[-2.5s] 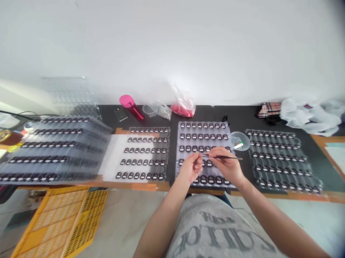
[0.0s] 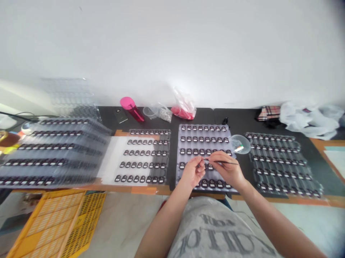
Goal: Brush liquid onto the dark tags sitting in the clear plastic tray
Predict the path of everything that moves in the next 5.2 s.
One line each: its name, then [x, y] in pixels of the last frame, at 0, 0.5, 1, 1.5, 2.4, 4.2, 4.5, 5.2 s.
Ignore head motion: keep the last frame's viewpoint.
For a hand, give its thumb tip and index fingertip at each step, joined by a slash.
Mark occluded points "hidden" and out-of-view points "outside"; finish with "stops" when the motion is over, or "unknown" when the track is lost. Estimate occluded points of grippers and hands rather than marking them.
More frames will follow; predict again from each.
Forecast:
thin black brush-like tool: [221, 161] [219, 150] [206, 148] [206, 148] [205, 147] [206, 147] [206, 147] [218, 148]
left hand: [202, 158]/[202, 160] [196, 157]/[199, 158] [195, 157]/[197, 156] [196, 156]/[199, 155] [195, 155]/[197, 152] unknown
right hand: [213, 163]/[210, 161] [210, 152]/[209, 152] [202, 149]/[201, 149] [202, 149]/[201, 150] [201, 150]/[200, 150] [202, 149]/[201, 149] [202, 149]/[201, 149] [209, 149]/[211, 148]

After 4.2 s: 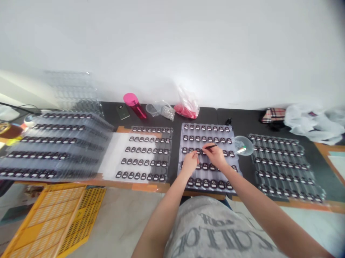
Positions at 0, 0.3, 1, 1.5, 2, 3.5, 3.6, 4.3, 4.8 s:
thin black brush-like tool: [209, 147] [209, 147] [222, 149] [230, 171] [234, 178] [234, 149] stops
right hand: [204, 149]/[203, 149] [205, 149]/[203, 149] [213, 149]/[214, 148] [223, 172]/[223, 169] [226, 179]/[226, 176] [228, 150]/[226, 150] stops

